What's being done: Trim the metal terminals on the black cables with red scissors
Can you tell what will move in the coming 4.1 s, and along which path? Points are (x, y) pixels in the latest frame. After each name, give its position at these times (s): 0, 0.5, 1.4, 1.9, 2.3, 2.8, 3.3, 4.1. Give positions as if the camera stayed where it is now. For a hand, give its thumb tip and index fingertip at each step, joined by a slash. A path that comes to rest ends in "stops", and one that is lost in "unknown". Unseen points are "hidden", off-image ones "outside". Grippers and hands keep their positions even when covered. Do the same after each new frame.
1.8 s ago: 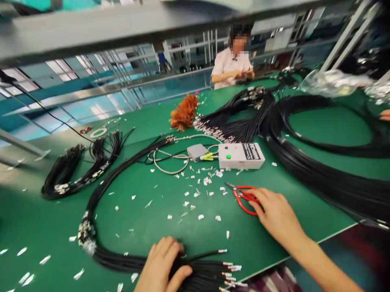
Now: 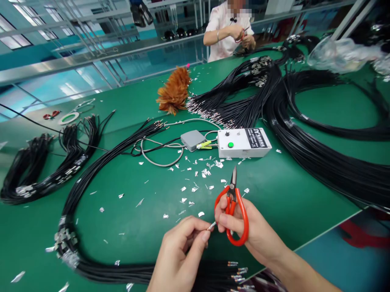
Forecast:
red-handled scissors: (232, 204) (223, 218) (227, 212) (232, 229) (230, 247) (231, 243) (231, 242) (226, 215)
black cable with metal tip: (206, 231) (198, 230) (200, 229) (191, 225) (196, 227) (198, 227) (198, 229) (196, 230)
left hand: (210, 232)/(214, 239) (204, 228)/(205, 231) (206, 230)/(202, 231) (192, 223)/(195, 226) (199, 225)/(200, 236) (200, 226)/(200, 237) (200, 228)/(201, 241) (200, 229)/(202, 242)
right hand: (219, 218)/(222, 210) (209, 228)/(214, 221) (207, 224)/(217, 214) (213, 235)/(222, 229) (215, 270)/(237, 252) (216, 265)/(234, 252) (215, 259)/(234, 250) (196, 228)/(213, 219)

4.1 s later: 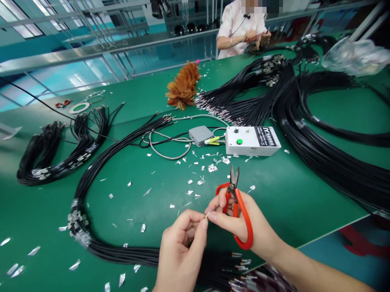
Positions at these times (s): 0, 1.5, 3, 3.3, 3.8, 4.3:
red-handled scissors: (235, 206) (233, 208) (222, 220) (233, 216) (254, 202) (246, 212)
black cable with metal tip: (205, 218) (204, 216) (196, 218) (194, 213) (156, 211) (156, 211)
left hand: (209, 218)/(210, 230) (207, 216)/(204, 204) (200, 217)/(202, 204) (202, 216)/(201, 205) (191, 213)/(195, 207) (209, 232)/(216, 232)
right hand: (206, 216)/(221, 209) (208, 213)/(222, 209) (208, 227)/(225, 221) (215, 214)/(229, 222) (250, 185)/(242, 208) (229, 215)/(232, 222)

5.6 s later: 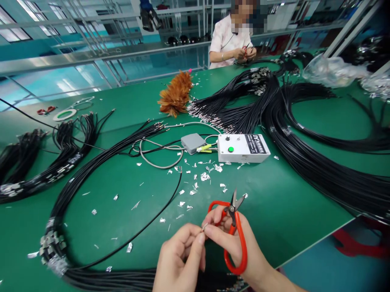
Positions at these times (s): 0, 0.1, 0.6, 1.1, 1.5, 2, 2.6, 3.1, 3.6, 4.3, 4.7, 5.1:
red-handled scissors: (232, 229) (232, 228) (232, 225) (225, 248) (227, 248) (225, 246) (229, 229) (222, 224) (230, 223) (218, 238) (219, 230) (206, 226)
black cable with metal tip: (202, 232) (201, 231) (197, 229) (196, 237) (197, 237) (191, 236) (199, 244) (199, 248) (201, 233) (196, 232) (184, 229) (180, 233)
left hand: (206, 230)/(207, 245) (206, 231)/(208, 247) (201, 227)/(205, 239) (200, 233)/(206, 247) (200, 235)/(207, 254) (192, 235)/(198, 254) (207, 241)/(202, 247) (200, 241)/(202, 266) (205, 233)/(203, 245) (200, 231)/(200, 246) (187, 227)/(187, 219) (183, 229)/(185, 216)
right hand: (206, 228)/(216, 224) (206, 226)/(218, 224) (208, 227)/(218, 223) (204, 262)/(227, 251) (206, 267)/(235, 253) (206, 264)/(236, 249) (200, 240)/(216, 232) (201, 218)/(211, 221) (207, 229)/(217, 225) (204, 235)/(206, 238) (202, 229)/(211, 229) (196, 226)/(207, 223)

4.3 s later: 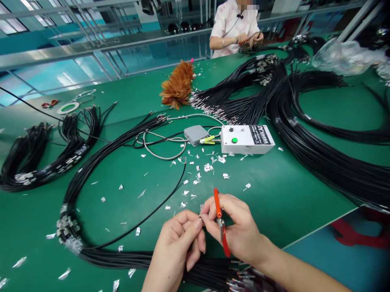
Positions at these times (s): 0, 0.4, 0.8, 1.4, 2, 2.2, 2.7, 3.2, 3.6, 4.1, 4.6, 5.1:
red-handled scissors: (221, 222) (222, 215) (209, 213) (207, 214) (218, 217) (217, 217) (208, 215) (204, 214) (227, 206) (221, 222) (218, 225) (207, 223)
black cable with metal tip: (200, 217) (189, 214) (186, 218) (183, 220) (194, 220) (194, 219) (181, 220) (182, 221) (196, 218) (193, 220) (193, 222) (168, 229)
left hand: (204, 216)/(204, 229) (191, 213)/(191, 205) (188, 214)/(189, 203) (185, 216)/(188, 204) (197, 219)/(186, 205) (197, 219)/(188, 209) (182, 218)/(187, 225) (182, 216)/(187, 224) (198, 216)/(196, 223) (195, 219)/(200, 206) (194, 211)/(195, 215) (170, 211)/(173, 219)
right hand: (207, 220)/(210, 222) (205, 214)/(214, 214) (200, 212)/(210, 210) (201, 211)/(212, 217) (216, 213)/(226, 217) (215, 214)/(227, 219) (199, 212)/(210, 212) (204, 207)/(212, 215) (202, 215)/(216, 210) (199, 216)/(209, 221) (201, 221)/(210, 227) (192, 228)/(209, 224)

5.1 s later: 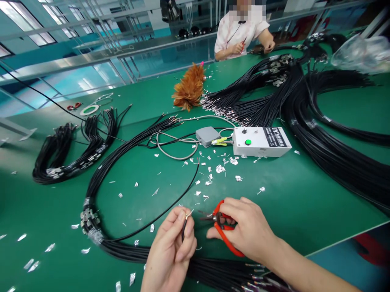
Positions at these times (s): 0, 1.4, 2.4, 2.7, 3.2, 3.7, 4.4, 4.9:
red-handled scissors: (222, 224) (204, 228) (231, 206) (255, 202) (262, 201) (262, 213) (256, 208) (260, 212)
black cable with metal tip: (184, 226) (177, 232) (181, 227) (171, 179) (184, 195) stops
black cable with metal tip: hidden hidden hidden hidden hidden (228, 224) (228, 216) (228, 216)
left hand: (187, 209)/(189, 217) (180, 216)/(183, 219) (180, 209)/(188, 212) (182, 167)/(185, 165) (221, 250)/(232, 255) (233, 228)/(240, 235) (230, 222)/(242, 224) (228, 222)/(240, 227)
right hand: (207, 227)/(223, 225) (190, 230)/(210, 230) (225, 187)/(223, 216) (254, 178)/(245, 201) (260, 180)/(253, 198) (242, 212)/(245, 218) (242, 207)/(243, 205) (240, 213)/(244, 211)

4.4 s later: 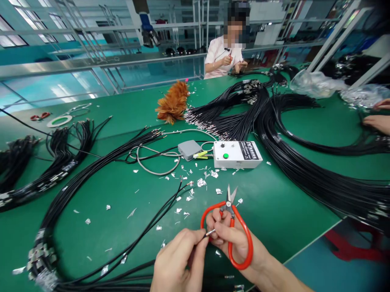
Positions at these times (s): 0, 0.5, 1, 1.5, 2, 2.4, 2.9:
red-handled scissors: (230, 225) (234, 228) (223, 234) (224, 225) (225, 228) (229, 229) (224, 248)
black cable with metal tip: (204, 236) (204, 235) (198, 231) (200, 235) (197, 234) (202, 233) (190, 232)
left hand: (207, 242)/(217, 243) (204, 243)/(214, 247) (201, 231)/(203, 241) (203, 235)/(204, 243) (200, 232)/(201, 245) (205, 236)/(205, 241) (194, 229)/(196, 238)
right hand: (216, 225)/(220, 222) (215, 231)/(221, 228) (205, 237)/(211, 236) (205, 226)/(214, 227) (204, 231)/(213, 229) (203, 234)/(218, 229) (207, 260)/(224, 249)

